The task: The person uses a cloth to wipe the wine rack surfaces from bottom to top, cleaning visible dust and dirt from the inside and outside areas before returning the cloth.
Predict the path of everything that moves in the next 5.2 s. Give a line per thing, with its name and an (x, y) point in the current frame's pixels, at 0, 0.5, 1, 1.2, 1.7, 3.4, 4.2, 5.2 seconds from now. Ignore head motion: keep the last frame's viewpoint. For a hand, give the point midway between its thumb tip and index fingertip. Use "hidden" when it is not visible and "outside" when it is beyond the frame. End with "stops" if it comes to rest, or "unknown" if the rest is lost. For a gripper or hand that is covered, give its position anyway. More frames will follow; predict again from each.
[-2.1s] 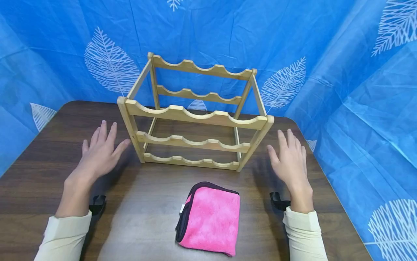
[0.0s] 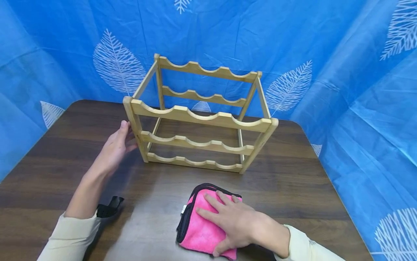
pink cloth with black trim: (210, 220) (209, 217) (208, 210) (207, 206) (198, 180) (271, 117) (256, 119) (252, 121)
left hand: (130, 119) (125, 118) (124, 116) (125, 115) (128, 114) (135, 104) (133, 100) (136, 109)
right hand: (205, 233) (204, 228) (208, 221) (206, 215) (197, 189) (279, 119) (240, 123) (238, 125)

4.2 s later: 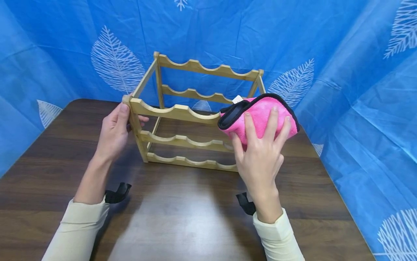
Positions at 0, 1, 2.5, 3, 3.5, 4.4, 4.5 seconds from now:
pink cloth with black trim: (259, 118) (254, 120) (225, 121) (223, 120) (218, 121) stops
left hand: (132, 99) (135, 108) stops
right hand: (242, 122) (240, 124) (229, 126) (222, 124) (204, 128) (210, 120) (211, 121)

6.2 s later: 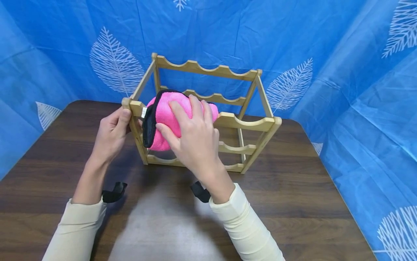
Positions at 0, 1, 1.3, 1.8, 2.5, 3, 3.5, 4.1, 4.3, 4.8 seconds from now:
pink cloth with black trim: (177, 118) (184, 120) (184, 117) (156, 97) (148, 113) (170, 113) (183, 114) (191, 117) (192, 119) (206, 122)
right hand: (165, 114) (181, 115) (185, 113) (166, 99) (141, 124) (170, 117) (182, 120) (192, 126) (202, 125) (219, 130)

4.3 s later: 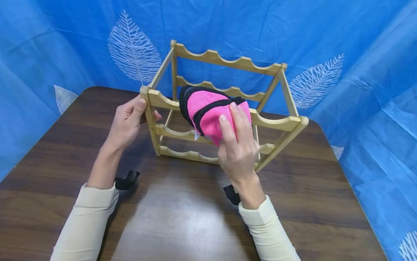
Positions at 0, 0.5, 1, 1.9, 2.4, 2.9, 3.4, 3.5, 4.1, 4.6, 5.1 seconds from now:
pink cloth with black trim: (213, 114) (227, 117) (249, 122) (255, 129) (206, 141) (205, 141) (206, 140) (206, 140) (208, 139) (238, 138) (238, 138)
right hand: (223, 121) (241, 128) (258, 130) (268, 140) (210, 149) (201, 146) (204, 145) (202, 145) (215, 144) (238, 138) (231, 139)

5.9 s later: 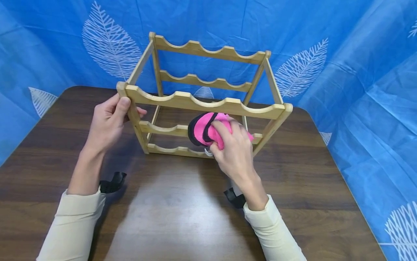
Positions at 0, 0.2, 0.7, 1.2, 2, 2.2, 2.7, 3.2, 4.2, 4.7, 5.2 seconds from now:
pink cloth with black trim: (216, 130) (213, 130) (207, 130) (199, 129) (183, 127) (173, 128) (158, 131) (167, 133) (197, 137) (206, 137) (220, 135)
right hand: (215, 133) (212, 133) (204, 134) (192, 137) (175, 136) (166, 137) (147, 136) (159, 138) (195, 139) (204, 139) (222, 134)

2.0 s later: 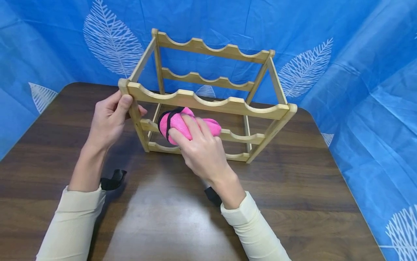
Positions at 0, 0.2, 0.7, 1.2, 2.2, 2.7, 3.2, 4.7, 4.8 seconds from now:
pink cloth with black trim: (185, 126) (175, 127) (159, 129) (168, 131) (199, 137) (208, 136) (223, 135) (160, 159) (160, 158)
right hand: (177, 135) (168, 136) (149, 135) (161, 137) (197, 138) (206, 138) (224, 133) (159, 167) (159, 164)

